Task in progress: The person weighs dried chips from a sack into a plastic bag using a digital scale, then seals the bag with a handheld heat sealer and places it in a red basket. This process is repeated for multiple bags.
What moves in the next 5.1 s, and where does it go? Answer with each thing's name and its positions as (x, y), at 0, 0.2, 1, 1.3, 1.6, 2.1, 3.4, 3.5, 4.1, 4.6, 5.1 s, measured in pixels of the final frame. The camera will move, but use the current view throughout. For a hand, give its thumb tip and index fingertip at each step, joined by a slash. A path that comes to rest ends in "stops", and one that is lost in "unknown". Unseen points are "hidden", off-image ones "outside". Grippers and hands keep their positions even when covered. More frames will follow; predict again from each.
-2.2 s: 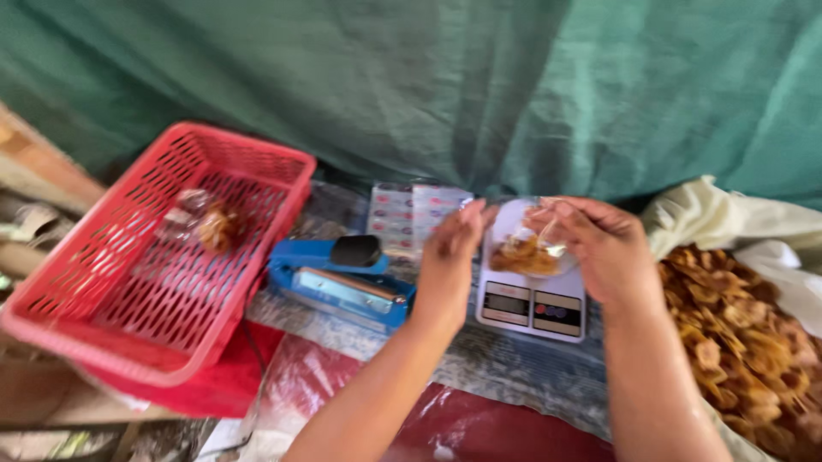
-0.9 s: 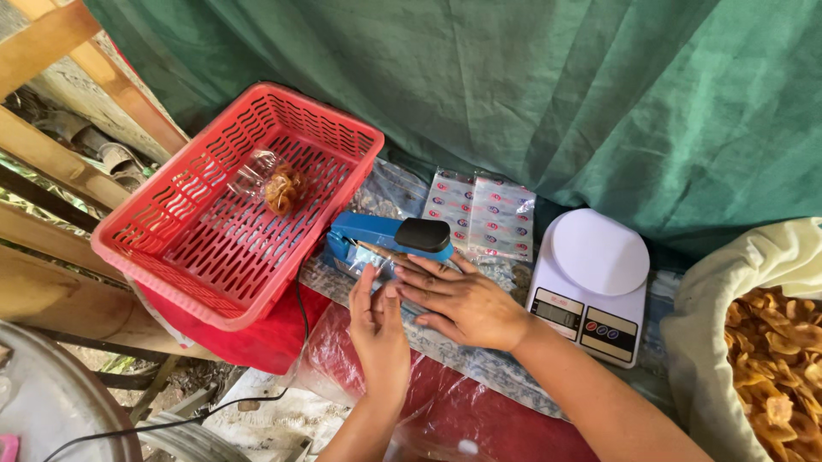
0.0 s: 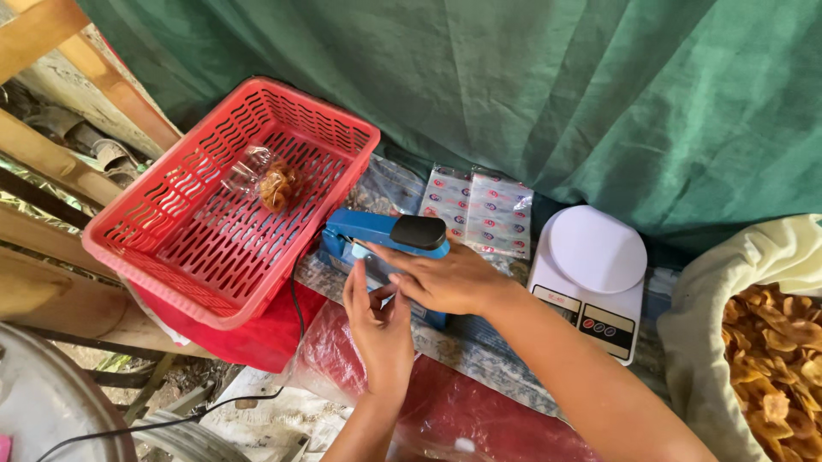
left hand: (404, 290)/(362, 259) (405, 291)/(359, 260) (411, 288)/(361, 260) (411, 287)/(361, 259) (405, 286)/(375, 262) (407, 284)/(383, 259) (408, 277)/(385, 253) (409, 275)/(386, 254) (407, 281)/(375, 254) (406, 282)/(369, 253) (389, 274)/(398, 288)
right hand: (399, 283)/(374, 244) (400, 275)/(373, 243) (446, 286)/(429, 257) (446, 287)/(430, 258) (443, 286)/(429, 258) (446, 283)/(429, 257) (438, 272)/(417, 242) (432, 264)/(412, 237) (437, 282)/(418, 249) (438, 288)/(423, 258) (443, 290)/(429, 264)

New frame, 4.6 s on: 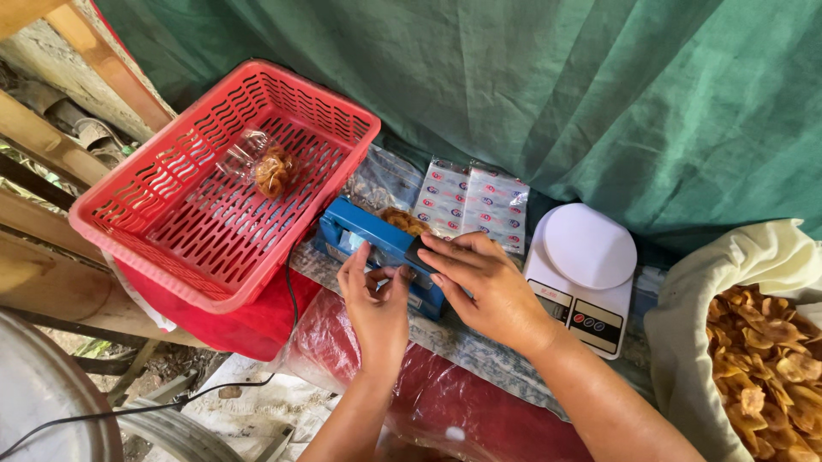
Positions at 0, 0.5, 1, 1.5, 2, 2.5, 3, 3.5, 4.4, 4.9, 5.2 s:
clear plastic bag of chips: (402, 225) (409, 227) (412, 224) (410, 226) (410, 223) (460, 269) (585, 273) (606, 275) (604, 276) stops
left hand: (401, 274)/(365, 244) (385, 265)/(393, 280) (397, 266)/(403, 280) (400, 266)/(406, 282) (403, 266)/(409, 277) (434, 260)/(441, 270) (550, 249)/(529, 218) (553, 266)/(555, 243) (546, 257)/(551, 245) stops
right hand: (435, 281)/(422, 250) (440, 283)/(427, 257) (441, 283)/(430, 258) (440, 281)/(429, 255) (438, 267)/(425, 240) (477, 286)/(478, 218) (551, 268)/(546, 249) (564, 268)/(556, 253) (555, 277)/(546, 253) (558, 275)/(545, 260) (558, 275)/(545, 261)

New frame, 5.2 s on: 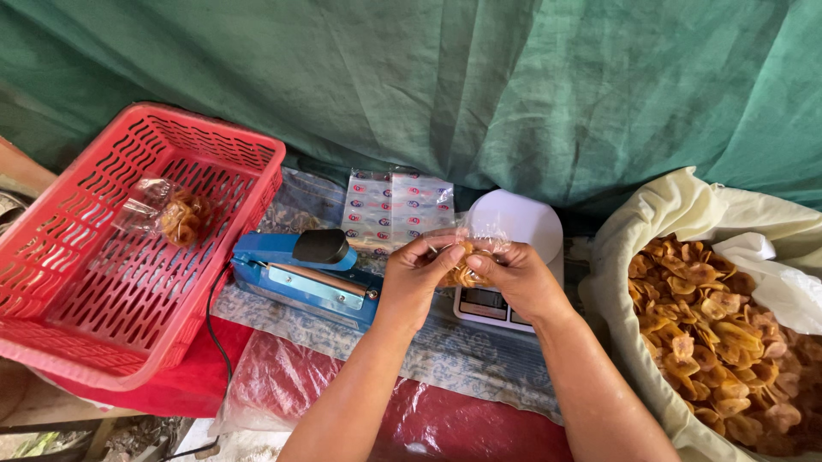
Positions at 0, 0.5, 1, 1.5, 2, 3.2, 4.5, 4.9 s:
clear plastic bag of chips: (466, 261) (465, 259) (466, 258) (451, 251) (197, 235) stops
small clear plastic bag: hidden hidden hidden hidden (403, 244) (499, 203) (482, 234) (492, 204)
left hand: (457, 251)/(460, 237) (455, 252)/(457, 237) (453, 249)/(457, 238) (435, 257)/(441, 245) (101, 181)/(16, 156) (455, 232)/(435, 193) (481, 217)/(480, 228) (511, 211)/(506, 210)
right hand: (474, 259)/(461, 248) (474, 262)/(464, 246) (479, 254)/(466, 247) (494, 246)/(476, 233) (435, 255)/(429, 243) (528, 202)/(523, 199) (485, 227)/(490, 209) (510, 220)/(522, 194)

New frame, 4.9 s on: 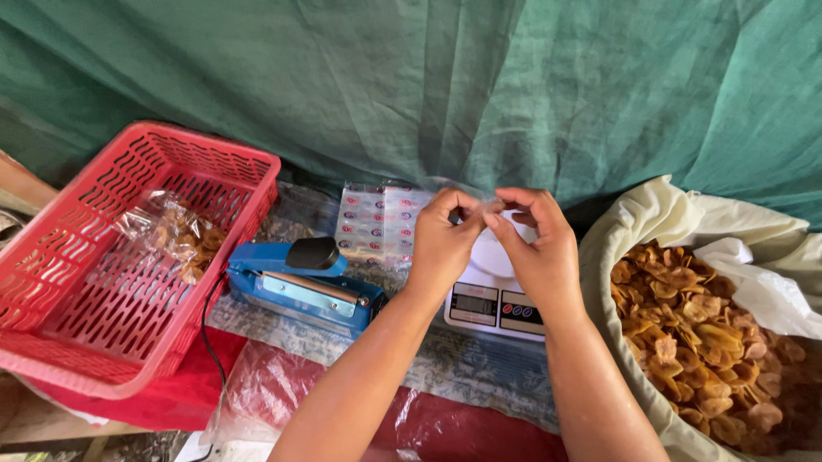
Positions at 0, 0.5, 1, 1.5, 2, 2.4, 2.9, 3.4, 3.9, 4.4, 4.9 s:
small clear plastic bag: (473, 205) (476, 196) (505, 208) (517, 195) (544, 216) (538, 231) (525, 213) (525, 222) (525, 230) (516, 218) (522, 222)
left hand: (490, 211)/(486, 211) (481, 204)/(474, 207) (494, 233)/(501, 222) (508, 205)/(517, 184) (530, 231)/(541, 210) (530, 243)/(537, 219) (519, 226)/(526, 196) (526, 232)/(531, 205) (525, 239)/(529, 212) (513, 227)/(523, 196) (513, 228)/(525, 199)
right hand: (489, 219)/(499, 195) (510, 209)/(524, 201) (516, 205)/(516, 196) (665, 260)/(666, 250) (656, 236)/(660, 226) (563, 241)/(539, 227) (642, 229)/(639, 221) (663, 256)/(654, 243) (549, 225)/(535, 204) (655, 296)/(654, 286) (668, 269)/(671, 262)

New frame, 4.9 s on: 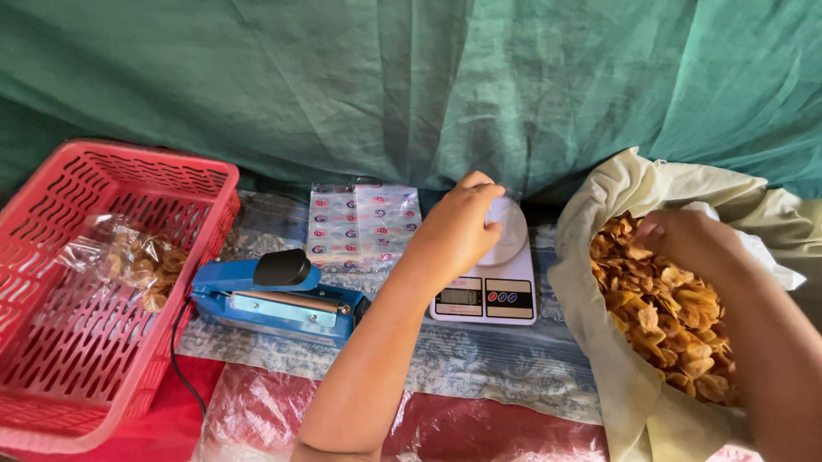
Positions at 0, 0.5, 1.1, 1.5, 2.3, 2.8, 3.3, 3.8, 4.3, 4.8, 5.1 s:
dried chip: hidden hidden hidden hidden hidden hidden hidden (616, 297) (525, 213) hidden hidden
left hand: (490, 223)/(499, 192) (502, 232)/(507, 203) (487, 219)/(494, 186) (490, 221)/(499, 188) (492, 234)/(495, 201) (483, 223)/(488, 193) (506, 236)/(509, 206) (489, 223)/(494, 191) (498, 233)/(506, 206) (491, 220)/(496, 189) (498, 229)/(504, 200)
right hand: (638, 243)/(639, 236) (519, 217)/(512, 200) (600, 269)/(593, 254) (600, 268)/(604, 252) (548, 220)/(527, 196) (604, 261)/(604, 253) (532, 218)/(517, 204) (629, 296)/(622, 283) (550, 223)/(536, 208) (612, 268)/(612, 259) (621, 244)/(617, 233)

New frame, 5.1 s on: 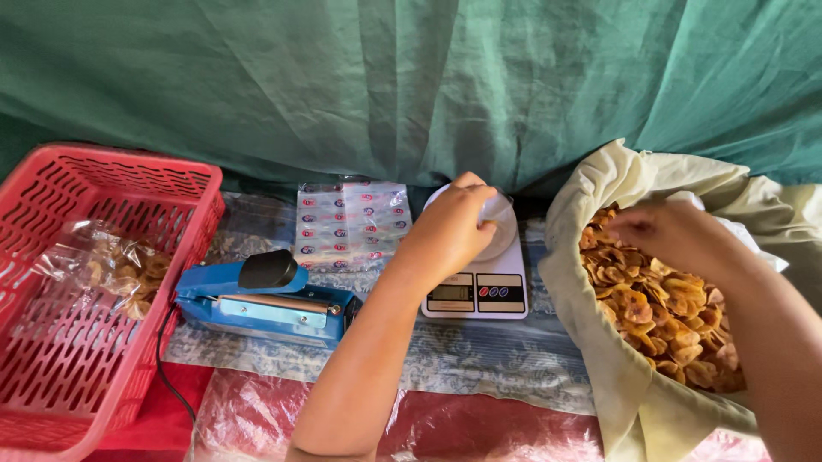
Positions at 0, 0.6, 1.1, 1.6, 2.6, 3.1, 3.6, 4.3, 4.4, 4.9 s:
dried chip: hidden hidden hidden hidden hidden hidden hidden (547, 216) (526, 205) hidden
right hand: (610, 237)/(606, 227) (585, 242)/(580, 234) (617, 267)/(611, 257) (607, 270)/(604, 265) (619, 280)/(620, 271) (593, 225)/(585, 211) (585, 229)/(578, 218) (577, 219)/(567, 204) (550, 210)/(540, 195) (526, 215)/(511, 196)

